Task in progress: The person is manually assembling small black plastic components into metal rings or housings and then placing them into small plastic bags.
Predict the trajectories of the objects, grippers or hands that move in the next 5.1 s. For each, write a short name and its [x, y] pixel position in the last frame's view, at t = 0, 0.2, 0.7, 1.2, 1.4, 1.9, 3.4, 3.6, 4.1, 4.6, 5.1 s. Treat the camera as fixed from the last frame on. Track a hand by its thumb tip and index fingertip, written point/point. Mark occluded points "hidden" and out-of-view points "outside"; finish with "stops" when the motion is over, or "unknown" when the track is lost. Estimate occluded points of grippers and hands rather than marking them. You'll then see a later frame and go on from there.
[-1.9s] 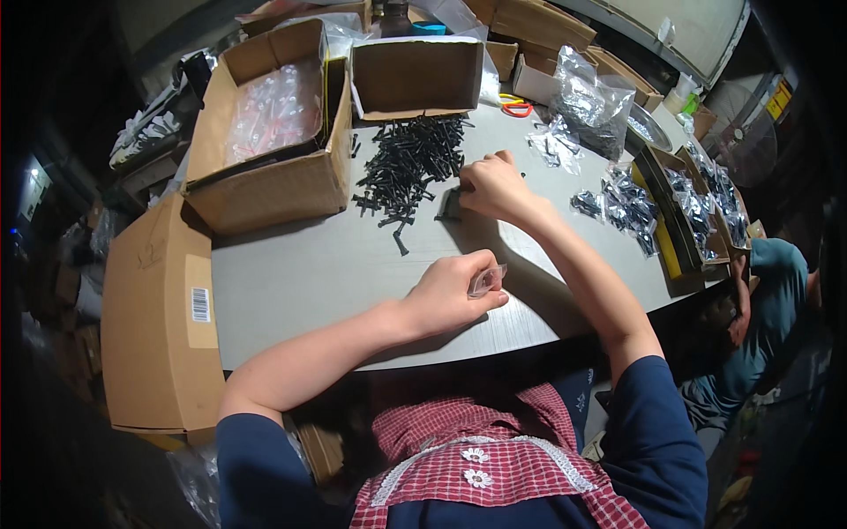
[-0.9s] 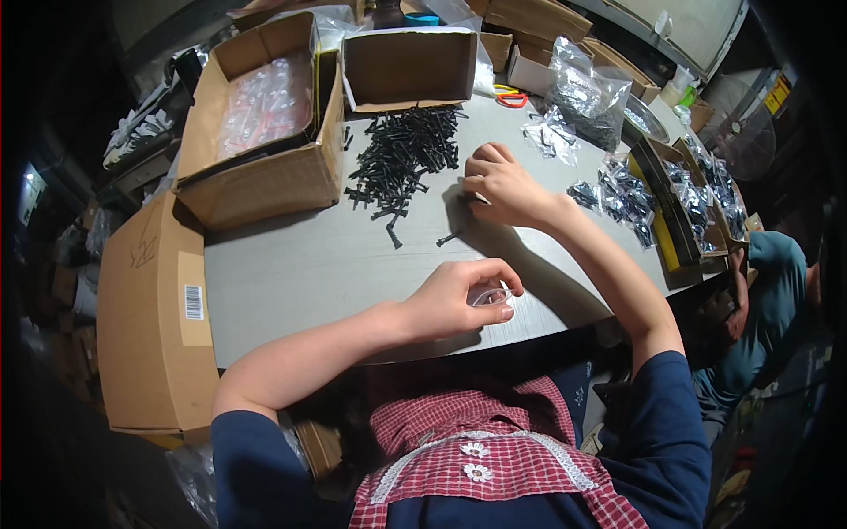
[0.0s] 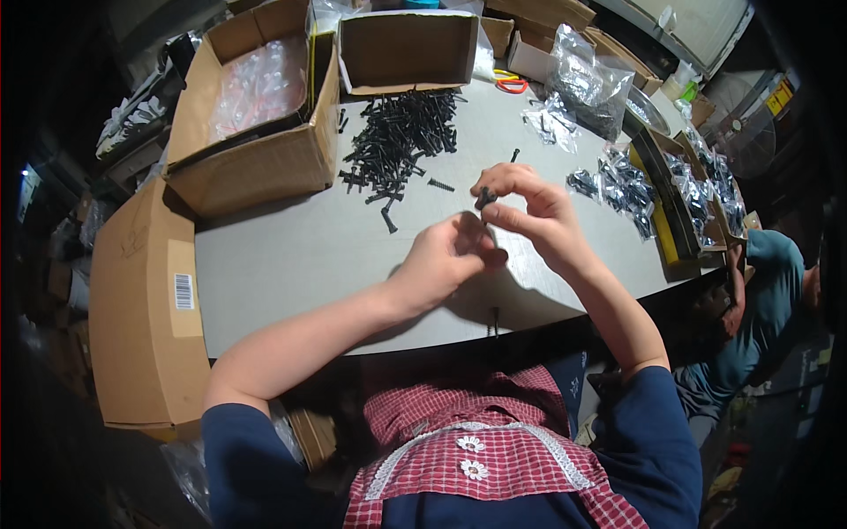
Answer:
small clear plastic bag: [474, 238] [438, 239] [451, 252] [449, 228] [457, 228] [463, 237] [471, 256] [476, 268] [486, 273] [479, 274] [470, 259]
bunch of black plastic pins: [484, 200] [493, 283] [517, 161] [524, 170] [512, 172] [489, 200] hidden hidden hidden hidden hidden
bunch of black plastic pins: hidden hidden hidden hidden hidden hidden hidden hidden [434, 188] [470, 205] [483, 208]
left hand: [488, 256]/[486, 244] [477, 218]/[469, 221] [474, 229]/[485, 218] [476, 234]/[465, 236] [481, 236]/[474, 237] [467, 246]/[471, 244] [498, 276]/[483, 264] [500, 288]/[484, 275] [507, 296]/[492, 277] [503, 292]/[498, 278] [498, 266]/[508, 256]
right hand: [490, 219]/[488, 205] [501, 285]/[496, 270] [520, 172]/[520, 161] [531, 181]/[536, 171] [515, 189]/[521, 177] [495, 216]/[487, 203] [477, 157]/[496, 155] [443, 173]/[453, 162] [453, 196]/[451, 188] [484, 214]/[491, 203] [491, 205]/[495, 197]

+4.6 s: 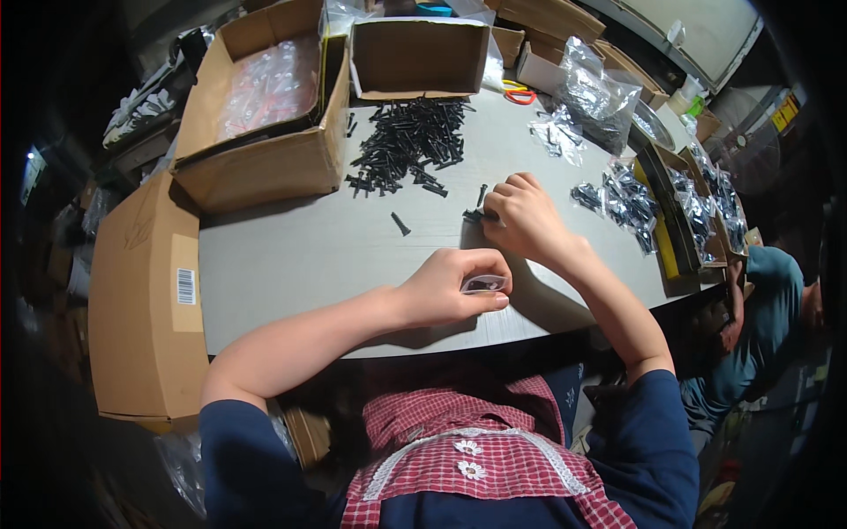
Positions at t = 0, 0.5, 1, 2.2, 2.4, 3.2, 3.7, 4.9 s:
small clear plastic bag: [483, 284] [472, 268] [466, 241] [480, 266] [479, 268] [470, 254] [478, 262] [471, 255]
bunch of black plastic pins: [476, 216] [489, 218] [488, 200] hidden hidden hidden hidden hidden
bunch of black plastic pins: hidden hidden hidden [442, 187] [460, 204] [475, 241] hidden hidden
bunch of black plastic pins: hidden hidden hidden hidden hidden [427, 179] [427, 174] [471, 254]
left hand: [506, 303]/[501, 290] [503, 277]/[513, 267] [482, 262]/[477, 248] [508, 269]/[496, 284] [506, 272]/[492, 287] [498, 274]/[498, 267] [507, 279]/[497, 275] [496, 275]/[494, 264]
right hand: [490, 224]/[497, 214] [498, 216]/[502, 209] [495, 222]/[493, 208] [445, 196]/[455, 183] [466, 216]/[471, 207] [485, 249]/[485, 231] [439, 180]/[441, 170] [496, 264]/[492, 243]

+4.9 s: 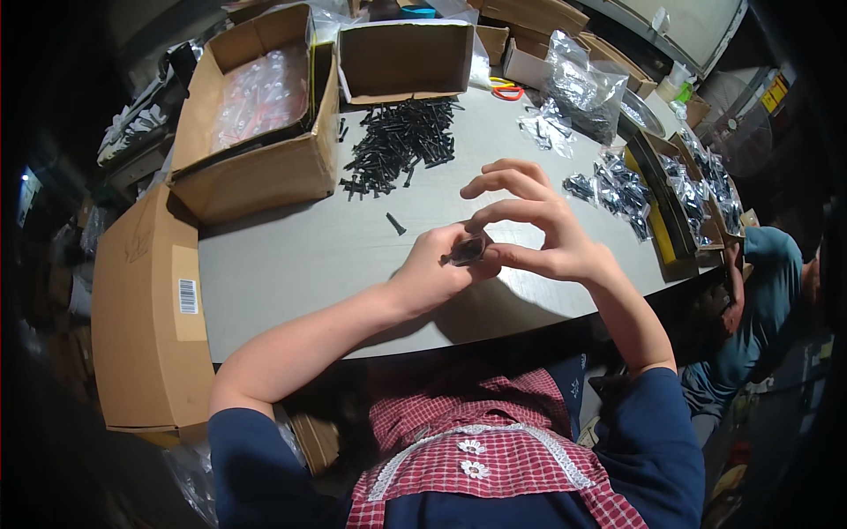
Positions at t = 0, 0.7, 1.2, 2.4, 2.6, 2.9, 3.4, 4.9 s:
small clear plastic bag: [467, 251] [488, 237] [463, 246] [579, 188] stops
small clear plastic bag: hidden hidden hidden hidden [545, 133] [543, 139] [441, 229] [430, 241]
left hand: [493, 269]/[490, 258] [473, 231]/[479, 210] [466, 220]/[464, 217] [447, 210]/[447, 198] [452, 217]/[455, 211] [442, 213]/[449, 212] [429, 190]/[430, 198] [435, 245]/[437, 228]
right hand: [492, 257]/[486, 237] [501, 232]/[500, 219] [483, 234]/[489, 221] [575, 131]/[576, 141] [545, 137]/[558, 144] [565, 143]/[559, 138] [471, 223]/[456, 201] [462, 294]/[437, 263]

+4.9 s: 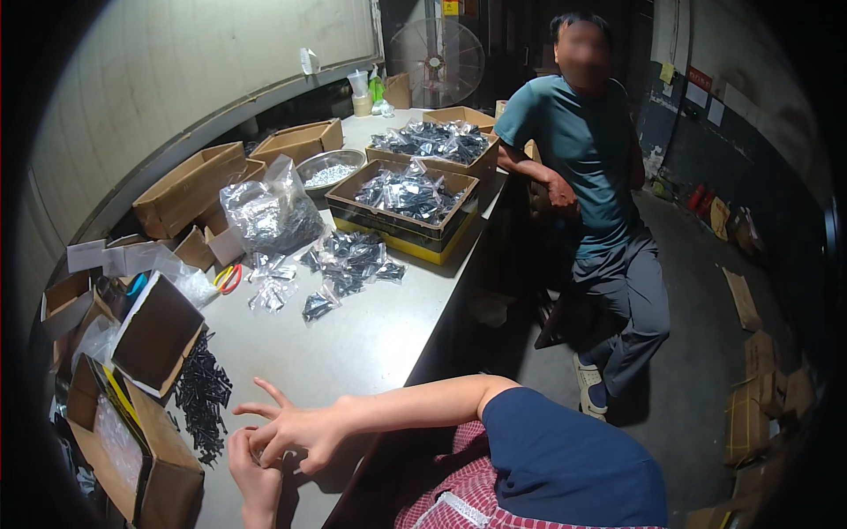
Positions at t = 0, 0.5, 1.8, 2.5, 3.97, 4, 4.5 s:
small clear plastic bag: [265, 456] [267, 453] [270, 452] [275, 463] [291, 463] [292, 461] [298, 465]
left hand: [275, 451]/[263, 442] [277, 444]/[263, 442] [287, 444]/[273, 445] [296, 456]/[282, 457] [314, 454]/[300, 455] [314, 454]/[301, 455] [320, 458]/[308, 457]
right hand: [311, 470]/[280, 467] [295, 459]/[271, 458] [298, 313]/[305, 266] [305, 310]/[313, 265] [269, 441]/[239, 416] [267, 444]/[235, 419] [267, 442]/[237, 410]

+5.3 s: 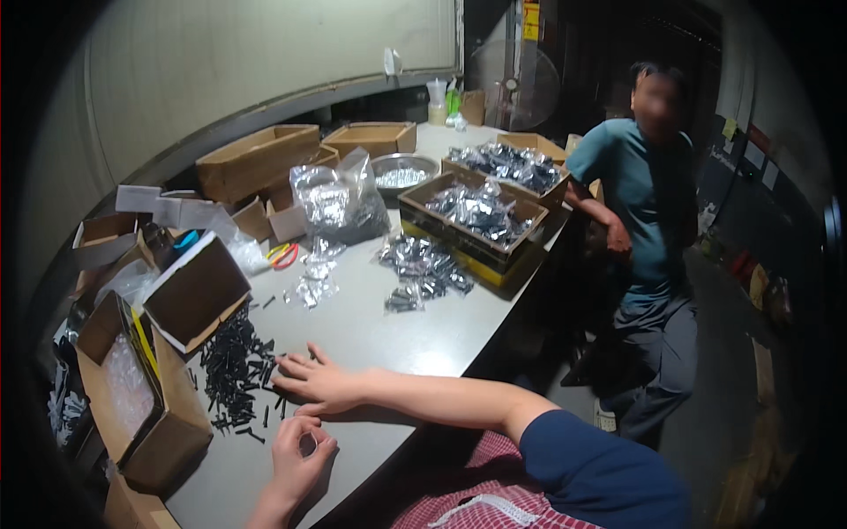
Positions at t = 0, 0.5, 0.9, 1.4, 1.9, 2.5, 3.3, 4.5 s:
small clear plastic bag: [307, 444] [299, 448] [297, 451] [267, 430] [264, 423] [280, 427] [288, 432] [280, 432]
left hand: [331, 446]/[318, 443] [323, 446]/[308, 444] [324, 447]/[314, 433] [289, 428]/[276, 426] [288, 411]/[275, 415] [305, 413]/[292, 420] [313, 422]/[300, 425] [308, 425]/[294, 427]
right hand: [299, 415]/[272, 379] [293, 428]/[268, 409] [291, 430]/[267, 415] [291, 422]/[276, 411] [287, 414]/[268, 374] [286, 408]/[265, 373] [291, 413]/[272, 384] [423, 304]/[440, 318]

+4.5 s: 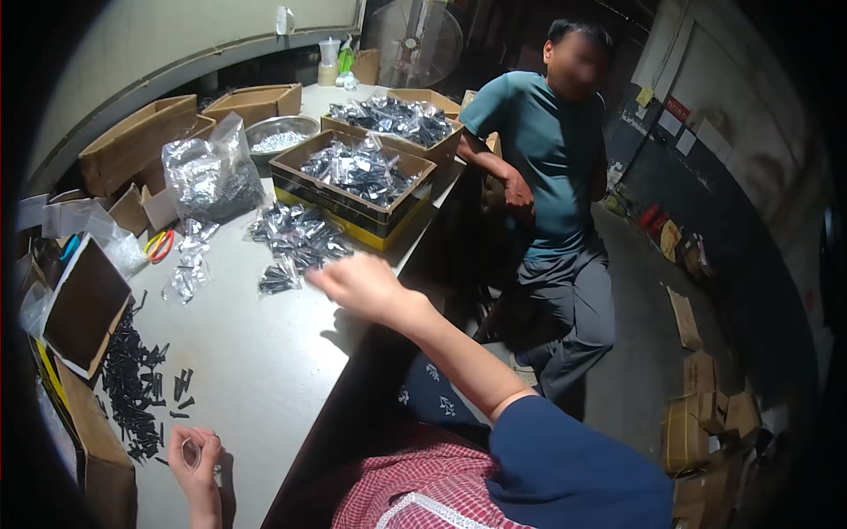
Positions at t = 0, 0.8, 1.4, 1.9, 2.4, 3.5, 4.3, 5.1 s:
small clear plastic bag: [191, 452] [210, 444] [213, 441] [210, 447] [207, 436] [230, 447] [200, 442] [186, 452]
bunch of black plastic pins: [183, 385] [182, 384] [185, 390] [174, 409] [159, 438] hidden hidden hidden
bunch of black plastic pins: hidden hidden hidden hidden hidden [184, 403] [172, 412] [192, 384]
left hand: [214, 440]/[202, 445] [229, 436]/[219, 439] [232, 433]/[221, 438] [233, 441]/[221, 441] [230, 436]/[216, 425] [255, 444]/[242, 447] [214, 439]/[212, 436] [170, 424]/[175, 428]
right hand: [302, 286]/[325, 299] [205, 361]/[191, 352] [206, 372]/[198, 364] [219, 369]/[217, 367] [187, 426]/[180, 412] [188, 396]/[186, 381] [177, 413]/[173, 411] [193, 382]/[188, 383]

